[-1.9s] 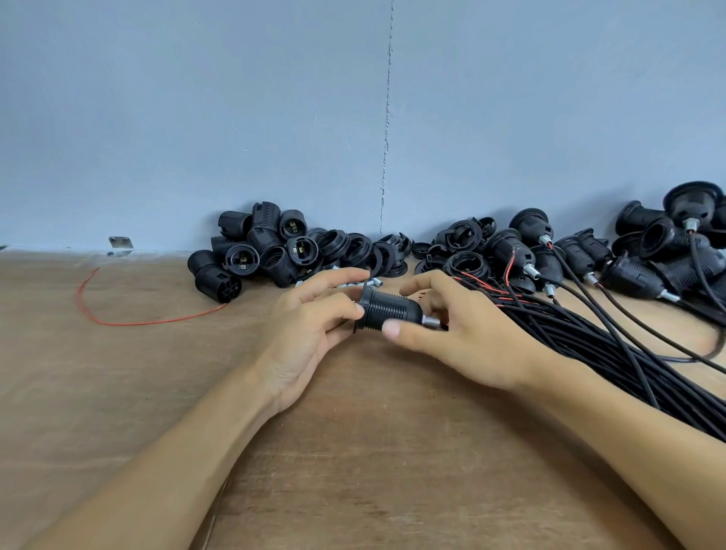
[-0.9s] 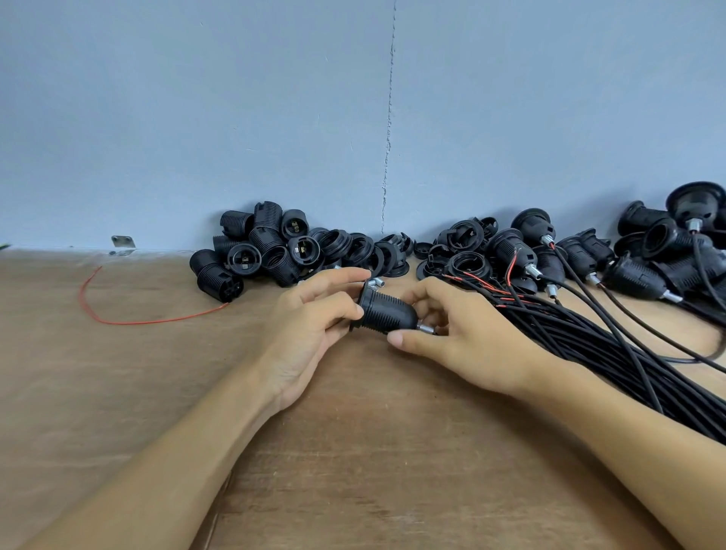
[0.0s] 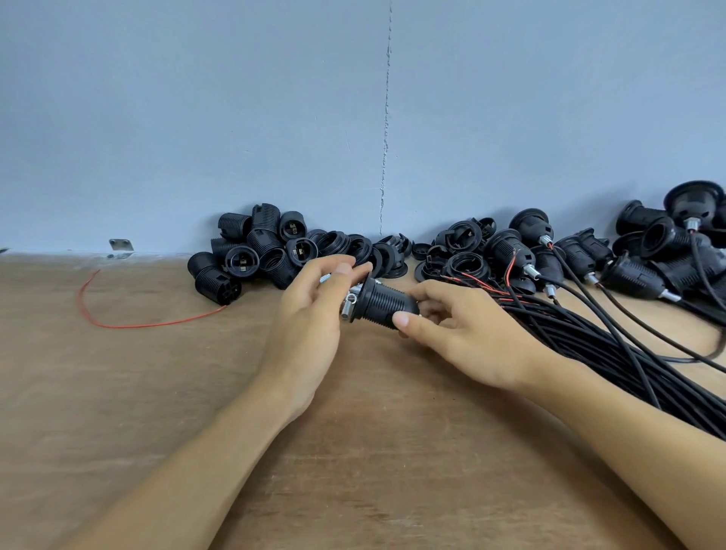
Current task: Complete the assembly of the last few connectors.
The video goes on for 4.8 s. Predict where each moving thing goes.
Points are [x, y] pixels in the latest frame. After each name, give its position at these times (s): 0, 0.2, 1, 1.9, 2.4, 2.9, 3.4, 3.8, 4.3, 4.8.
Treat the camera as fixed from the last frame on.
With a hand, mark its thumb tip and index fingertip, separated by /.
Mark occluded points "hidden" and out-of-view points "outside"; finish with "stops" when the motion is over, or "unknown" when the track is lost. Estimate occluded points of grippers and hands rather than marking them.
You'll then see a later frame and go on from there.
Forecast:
black lamp socket with cord: [383, 304] [390, 292] [405, 278] [403, 276] [384, 298] [399, 274] [474, 165] [541, 223] [513, 230] [513, 230]
left hand: [346, 266]/[361, 261] [345, 260]/[368, 256] [343, 262]/[371, 263] [352, 265]/[380, 268] [335, 250]/[384, 264] [332, 253]/[379, 279] [349, 268]/[386, 301] [368, 278]/[396, 320] [388, 317]/[386, 342] [368, 311]/[382, 308]
right hand: [396, 316]/[387, 302] [402, 302]/[400, 294] [417, 283]/[418, 275] [412, 287]/[415, 276] [393, 321]/[390, 290] [408, 285]/[412, 270] [481, 169]/[500, 190] [539, 226]/[549, 226] [426, 237]/[425, 235] [372, 260]/[388, 251]

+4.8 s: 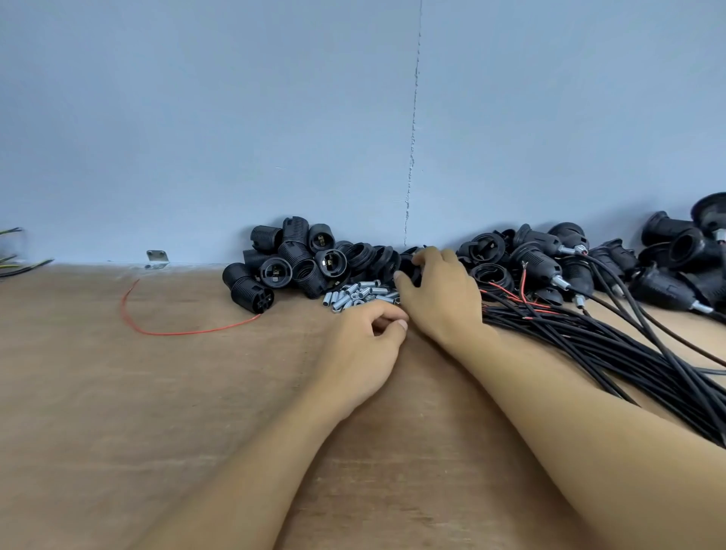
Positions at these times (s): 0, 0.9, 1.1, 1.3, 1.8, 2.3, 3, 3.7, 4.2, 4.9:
black plastic shade ring: hidden [416, 264] [419, 243] [414, 298] [425, 329] stops
black socket end cap: hidden hidden hidden hidden hidden hidden [437, 269] [412, 359] stops
threaded metal tube: hidden hidden hidden hidden hidden hidden [373, 319] [375, 320] [373, 323] [385, 307]
small metal nut: hidden hidden hidden hidden hidden hidden hidden hidden [386, 318] [393, 288]
left hand: [399, 320]/[413, 318] [393, 317]/[405, 317] [392, 316]/[406, 317] [388, 314]/[402, 314] [361, 318]/[374, 306] [361, 323]/[373, 306] [369, 319]/[379, 311] [371, 318]/[374, 318] [362, 325]/[373, 317] [372, 306]/[389, 297]
right hand: [400, 271]/[414, 261] [425, 251]/[424, 262] [437, 240]/[435, 248] [430, 291]/[439, 300] [445, 279]/[438, 279] [426, 278]/[437, 283] [413, 259]/[431, 258] [385, 318]/[393, 316] [386, 318]/[388, 315] [403, 288]/[396, 281]

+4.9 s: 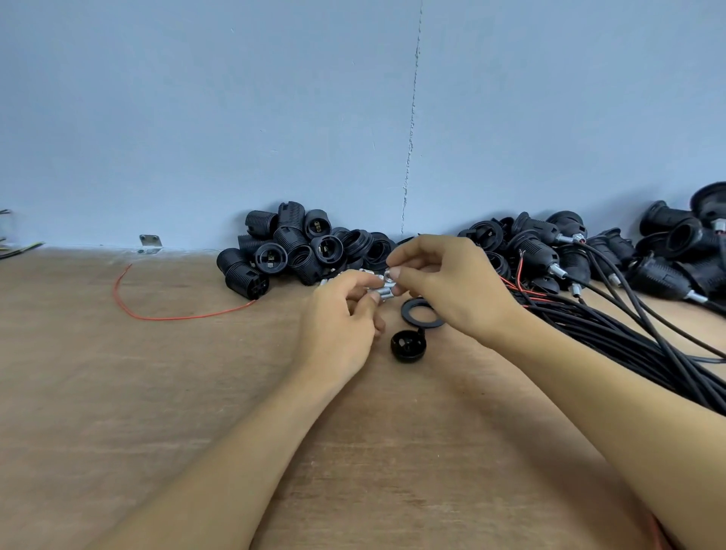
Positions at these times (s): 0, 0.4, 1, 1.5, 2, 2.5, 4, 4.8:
threaded metal tube: [381, 294] [394, 299] [399, 302] [402, 300] [403, 292] [412, 293] [401, 295] [389, 291]
small metal nut: [389, 274] [402, 294] [407, 301] [410, 300] [412, 292] [420, 291] [406, 293] [393, 290]
left hand: [368, 292]/[386, 283] [391, 305]/[396, 296] [391, 305]/[399, 294] [391, 300]/[401, 294] [391, 291]/[402, 289] [406, 299]/[409, 286] [395, 296]/[398, 287] [379, 289]/[385, 285]
right hand: [399, 274]/[392, 268] [408, 301]/[407, 289] [412, 306]/[407, 291] [414, 303]/[409, 290] [413, 299]/[412, 285] [440, 254]/[431, 314] [427, 268]/[424, 309] [392, 354]/[386, 327]

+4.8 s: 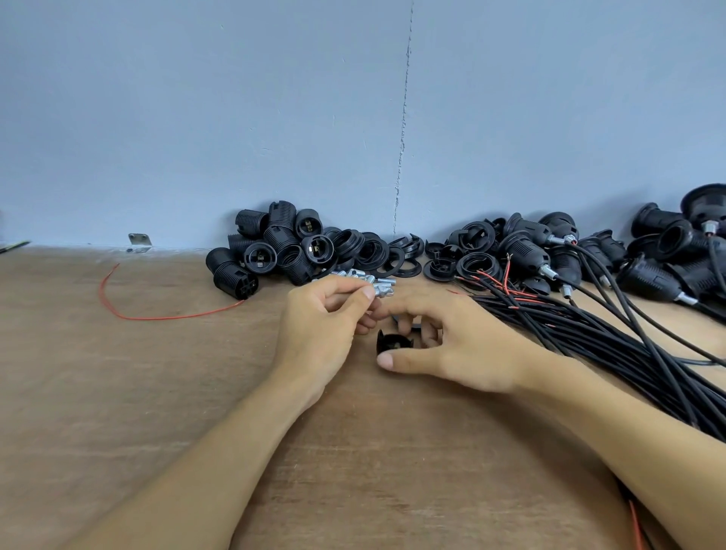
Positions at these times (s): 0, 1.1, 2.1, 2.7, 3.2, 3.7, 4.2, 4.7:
black socket end cap: [394, 346] [408, 294] [410, 293] [416, 299] [423, 296] [413, 305] [410, 300] [419, 294]
threaded metal tube: [378, 291] [387, 296] [388, 298] [396, 299] [401, 295] [394, 299] [391, 296] [400, 293]
small metal nut: [382, 290] [390, 296] [393, 298] [400, 299] [406, 295] [397, 300] [395, 296] [404, 293]
left hand: [368, 289]/[374, 286] [378, 294]/[385, 292] [381, 302]/[387, 292] [391, 303]/[397, 291] [394, 295]/[402, 286] [389, 297]/[397, 286] [387, 295]/[394, 286] [393, 293]/[402, 284]
right hand: [380, 354]/[374, 328] [414, 294]/[399, 268] [413, 281]/[402, 271] [413, 265]/[408, 321] [426, 253]/[394, 296] [412, 274]/[399, 296] [414, 271]/[407, 299] [418, 265]/[400, 303]

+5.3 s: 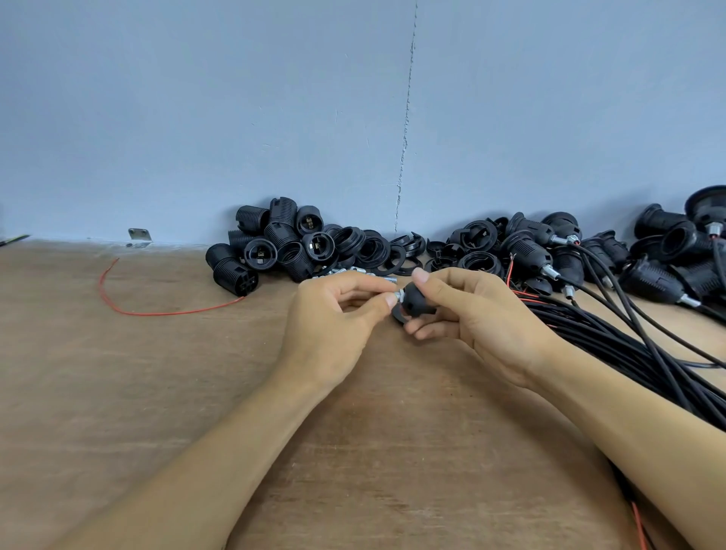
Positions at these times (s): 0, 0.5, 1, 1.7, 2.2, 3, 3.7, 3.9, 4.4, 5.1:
black socket end cap: [416, 299] [417, 293] [415, 295] [417, 300] [413, 282] [420, 295] [406, 303] [420, 300] stops
threaded metal tube: [398, 296] [399, 292] [397, 295] [401, 299] [390, 283] [404, 295] [387, 300] [405, 299] stops
left hand: [392, 297]/[400, 288] [395, 293]/[403, 282] [393, 296]/[400, 286] [396, 301]/[407, 295] [395, 283]/[400, 299] [398, 283]/[385, 321] [388, 275]/[370, 322] [399, 284]/[388, 320] [396, 278]/[382, 319] [395, 277]/[385, 321]
right hand: [416, 272]/[407, 294] [417, 261]/[414, 319] [416, 269]/[424, 314] [416, 269]/[408, 315] [420, 280]/[401, 273] [416, 256]/[416, 321] [409, 271]/[411, 323] [418, 262]/[424, 327] [416, 262]/[421, 321] [414, 264]/[420, 328]

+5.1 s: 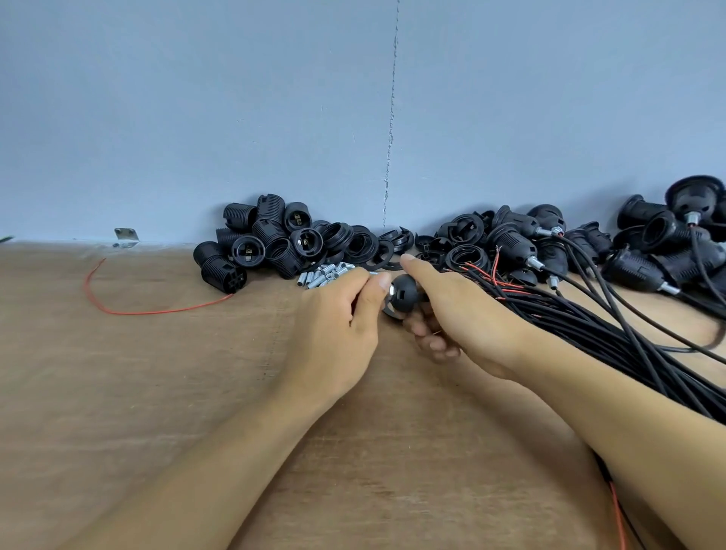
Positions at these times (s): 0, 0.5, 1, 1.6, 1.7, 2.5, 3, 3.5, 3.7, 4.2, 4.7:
black socket end cap: [405, 293] [394, 292] [417, 307] [399, 293] [405, 298] [410, 314] [408, 311] [378, 297] [385, 325] [361, 329] [354, 331]
threaded metal tube: [389, 290] [378, 291] [401, 303] [384, 293] [390, 298] hidden hidden [363, 293] [364, 300] [365, 314] [367, 331]
small metal nut: [391, 290] [381, 291] [404, 303] [386, 293] [392, 298] hidden hidden [367, 293] [366, 300] [365, 314] [363, 331]
black cable with red and black leads: hidden hidden hidden hidden hidden [538, 335] [502, 308] [475, 333] [467, 349] [480, 365] [487, 313]
left hand: [381, 270]/[372, 314] [371, 268]/[358, 313] [396, 286]/[376, 319] [378, 281]/[369, 315] [384, 286]/[381, 315] [393, 296]/[391, 316] [389, 294]/[390, 317] [356, 289]/[369, 288] [364, 305]/[381, 311] [379, 334]/[391, 317] [393, 329]/[349, 325]
right hand: [399, 257]/[406, 320] [392, 262]/[396, 304] [394, 276]/[414, 326] [406, 275]/[417, 316] [412, 285]/[428, 309] [510, 265]/[494, 253] [440, 256]/[418, 248] [405, 277]/[399, 271] [410, 306]/[394, 287] [413, 308]/[413, 296] [443, 260]/[444, 240]

